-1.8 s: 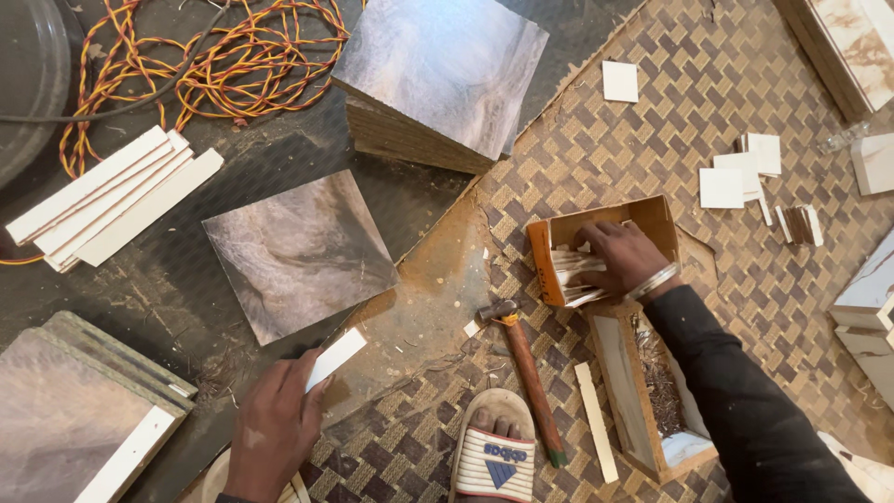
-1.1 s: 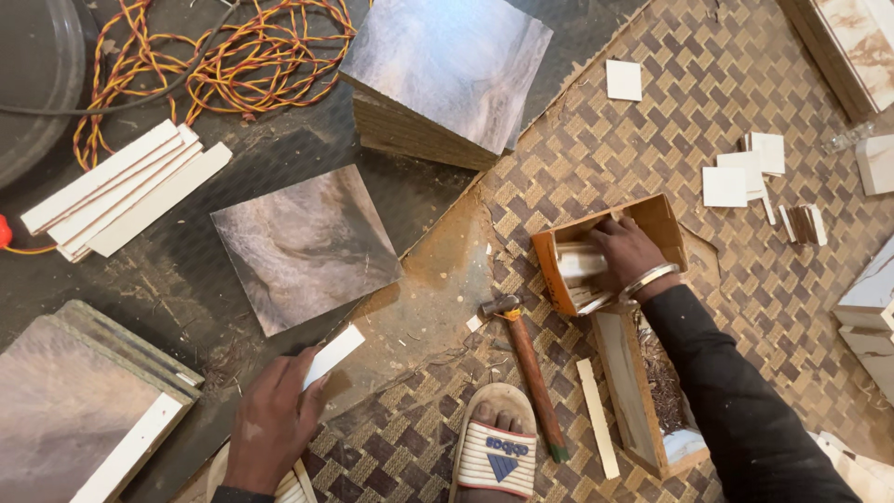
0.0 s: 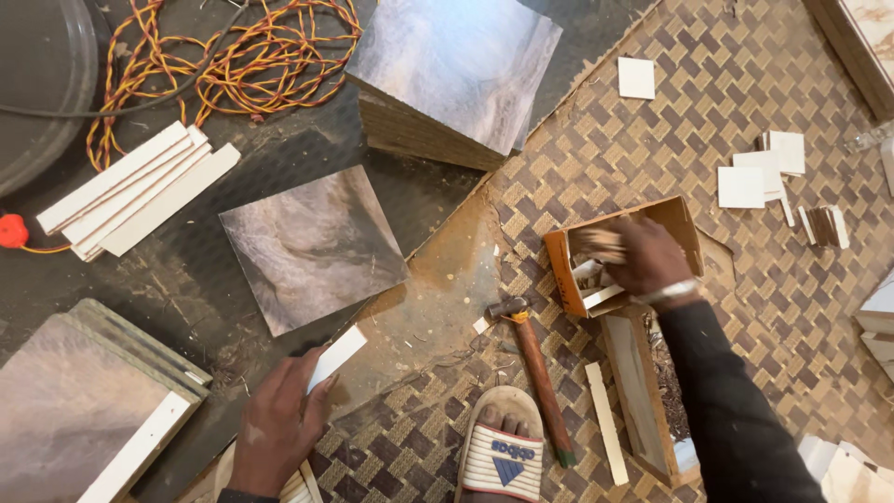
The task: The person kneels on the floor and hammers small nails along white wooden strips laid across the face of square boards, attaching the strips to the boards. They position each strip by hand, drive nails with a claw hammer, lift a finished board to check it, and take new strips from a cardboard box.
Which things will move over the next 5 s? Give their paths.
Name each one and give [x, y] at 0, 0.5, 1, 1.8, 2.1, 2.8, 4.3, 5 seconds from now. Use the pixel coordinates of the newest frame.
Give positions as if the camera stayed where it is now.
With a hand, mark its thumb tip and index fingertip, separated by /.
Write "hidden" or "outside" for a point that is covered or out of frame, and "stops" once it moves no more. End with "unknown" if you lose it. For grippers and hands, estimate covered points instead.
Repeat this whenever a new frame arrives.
long white wooden strip: [311, 379] [311, 376] [328, 374] [290, 372] [282, 340] [243, 284] stops
wooden-handled hammer: [538, 376] [538, 376] [538, 376] [538, 376] [538, 376] hidden [511, 359] [515, 362]
bundle of thin wooden strips: [615, 246] hidden hidden [735, 329] stops
small beige wood piece: hidden hidden hidden [625, 238] [414, 291] [356, 213] [346, 204] [346, 204]
left hand: [323, 382]/[317, 347] [321, 379]/[315, 345] [342, 380]/[337, 344] [309, 382]/[307, 341] [301, 356]/[300, 314] [245, 287]/[256, 253] [188, 359]/[189, 353] [196, 401]/[205, 369]
right hand: [601, 257]/[602, 232] [771, 280]/[808, 272] [684, 244]/[694, 230] [623, 251]/[630, 241] [419, 292]/[418, 283] [342, 207]/[348, 194] [484, 364]/[508, 342] [489, 369]/[515, 352]

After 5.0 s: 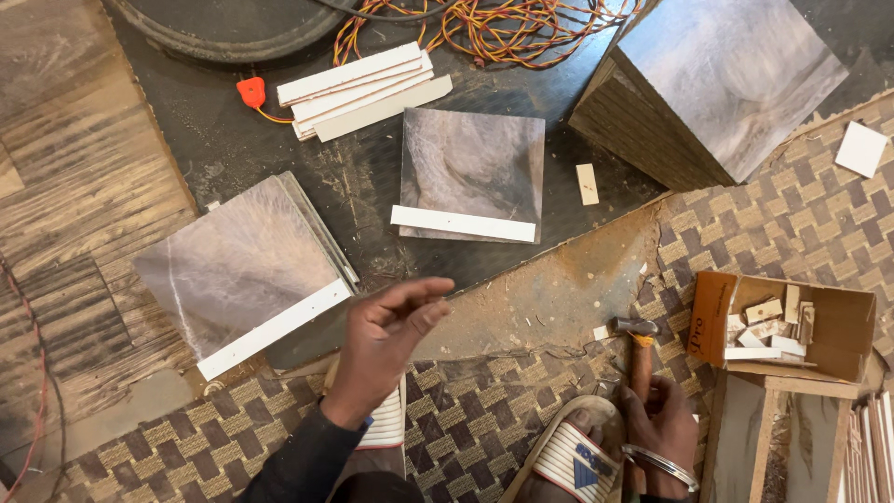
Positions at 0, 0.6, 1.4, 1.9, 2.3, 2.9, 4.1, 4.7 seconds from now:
wooden-handled hammer: [638, 391] [614, 400] [607, 402] [608, 404] [605, 403] [592, 398] [598, 348] [574, 303]
left hand: [438, 312]/[443, 286] [456, 321]/[470, 303] [457, 322]/[474, 316] [473, 321]/[476, 296] [467, 320]/[470, 308] [468, 317]/[473, 300] [525, 234]/[525, 228] [524, 217]/[521, 213]
right hand: [624, 388]/[652, 384] [615, 392]/[620, 378] [609, 390]/[617, 375] [611, 394]/[618, 378] [608, 392]/[615, 378] [600, 386]/[599, 374] [590, 362]/[572, 376] [568, 324]/[564, 335]

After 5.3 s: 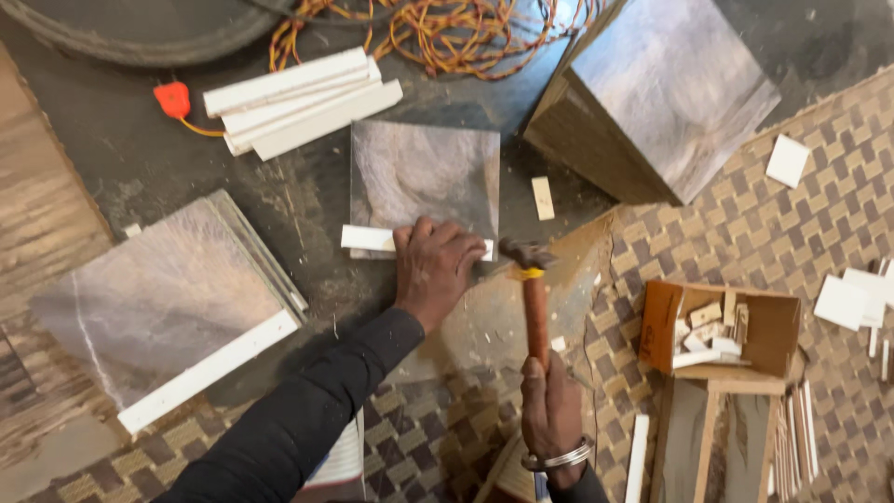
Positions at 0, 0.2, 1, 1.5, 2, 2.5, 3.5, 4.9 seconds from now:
long white wooden strip: [416, 243] [415, 243] [413, 241] [410, 244] [414, 249] [417, 240] [410, 263] [409, 266]
wooden-handled hammer: [536, 335] [519, 325] [534, 324] [550, 345] [531, 358] [520, 345] [522, 346] [542, 379]
left hand: [480, 250]/[480, 247] [479, 251]/[479, 246] [475, 247]/[477, 245] [477, 253]/[474, 253] [481, 258]/[474, 257] [479, 246]/[477, 249] [462, 273]/[457, 270] [347, 318]/[346, 312]
right hand: [533, 360]/[522, 372] [528, 357]/[520, 374] [534, 353]/[525, 375] [549, 375]/[543, 394] [534, 385]/[522, 402] [518, 366]/[519, 380] [519, 364]/[522, 383] [537, 403]/[527, 422]

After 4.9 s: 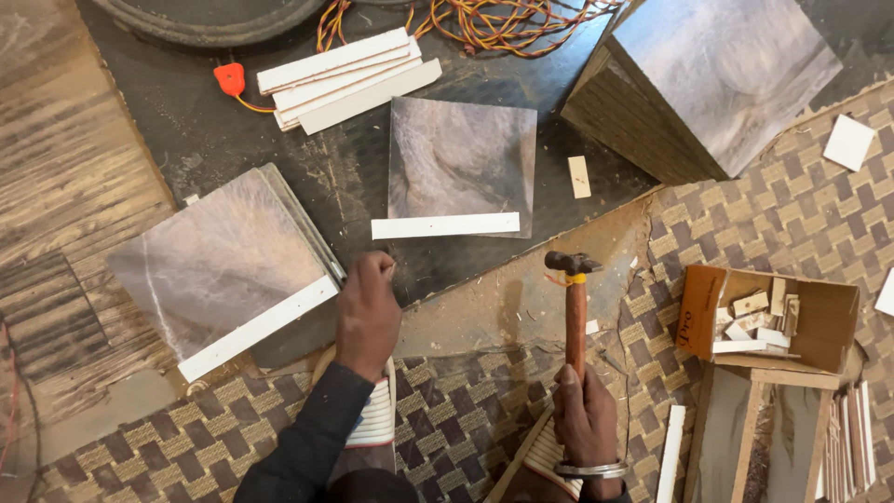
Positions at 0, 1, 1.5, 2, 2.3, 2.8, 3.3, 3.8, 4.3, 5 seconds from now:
wooden-handled hammer: [576, 345] [566, 329] [554, 295] [574, 295] [567, 326] [562, 333] [554, 341] [560, 340] [552, 327] [572, 324]
left hand: [386, 272]/[385, 267] [505, 223]/[507, 217] [507, 209]/[507, 205] [509, 205]/[504, 206] [515, 207]/[508, 207] [394, 275]/[382, 246] [377, 265]/[372, 266] [394, 275]/[395, 274] [472, 331]/[468, 334] [505, 377]/[505, 362]
right hand: [570, 367]/[559, 387] [559, 356]/[549, 367] [554, 321]/[553, 327] [570, 319]/[561, 335] [564, 348]/[554, 365] [556, 356]/[541, 371] [548, 366]/[532, 377] [552, 368]/[538, 375] [520, 370]/[523, 374] [519, 369]/[539, 359]

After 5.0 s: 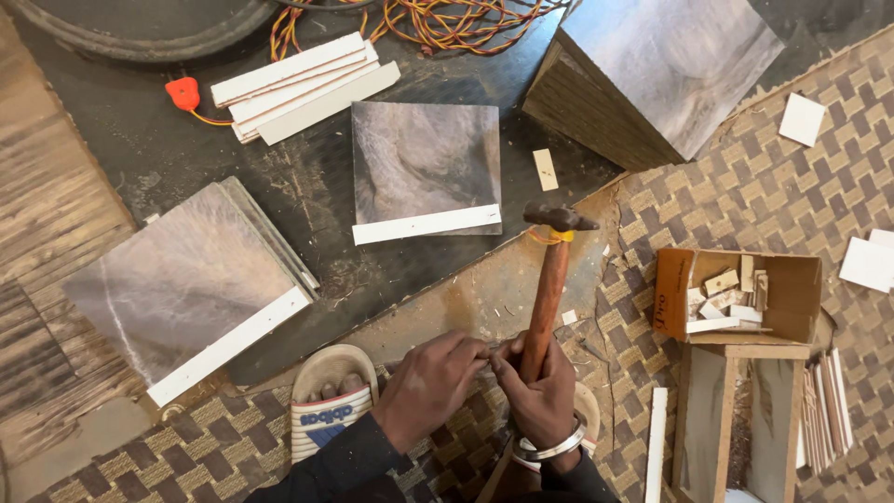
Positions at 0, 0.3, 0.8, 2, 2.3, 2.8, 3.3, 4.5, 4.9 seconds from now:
long white wooden strip: [427, 224] [427, 224] [424, 222] [426, 216] [453, 210] [455, 217] stops
wooden-handled hammer: [545, 310] [546, 307] [534, 320] [527, 315] [527, 342] [508, 340] [514, 343] [513, 325] [516, 295]
left hand: [481, 368]/[480, 353] [483, 345]/[481, 341] [467, 216]/[461, 208] [461, 202]/[456, 204] [479, 210]/[478, 192] [364, 290]/[352, 262] [343, 281]/[341, 274] [375, 303]/[371, 283] [443, 342]/[444, 319]
right hand: [496, 359]/[515, 348] [499, 354]/[515, 348] [508, 356]/[515, 348] [514, 343]/[523, 347] [513, 373]/[518, 377] [500, 370]/[504, 370] [505, 375]/[507, 378] [482, 376]/[494, 374] [459, 359]/[479, 338]

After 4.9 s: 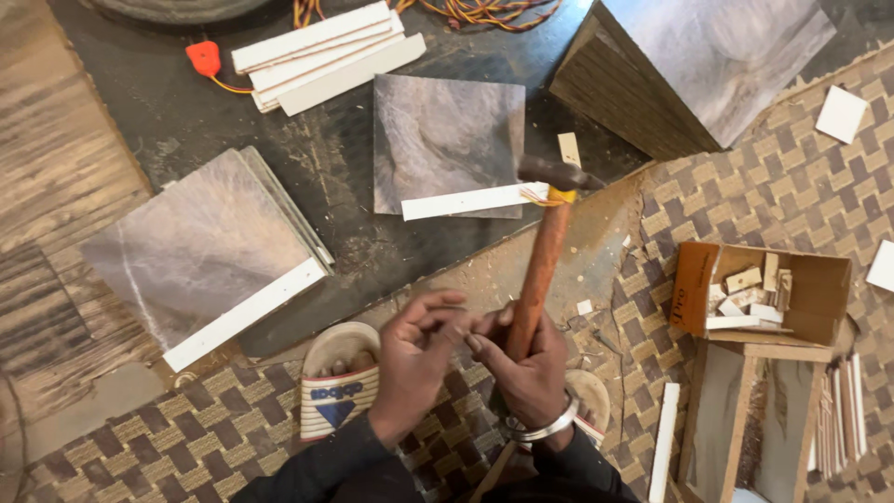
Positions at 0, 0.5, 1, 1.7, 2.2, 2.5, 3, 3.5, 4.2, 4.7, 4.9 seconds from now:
wooden-handled hammer: [539, 275] [549, 305] [550, 308] [547, 296] [558, 298] [553, 282] [480, 273] [482, 272] [481, 295] [478, 304] [487, 305]
marbled board with white edge strip: [203, 258] [203, 258] [203, 258] [203, 258] [203, 258] [203, 258] [203, 258] [203, 258] [203, 258] [183, 268] [184, 268]
left hand: [462, 320]/[462, 296] [397, 283]/[385, 260] [376, 264]/[372, 258] [482, 354]/[479, 349] [490, 325]/[496, 318] [437, 236]/[437, 232] [415, 201]/[412, 198] [413, 202]/[410, 199] [393, 219]/[382, 193] [332, 252]/[338, 231] [340, 255]/[343, 248]
right hand: [477, 338]/[498, 317] [502, 345]/[520, 335] [505, 352]/[522, 348] [501, 350]/[514, 338] [512, 321]/[525, 314] [506, 327]/[521, 323] [478, 324]/[490, 302] [487, 310]/[496, 310] [480, 338]/[490, 330] [480, 344]/[490, 330] [486, 344]/[497, 329]

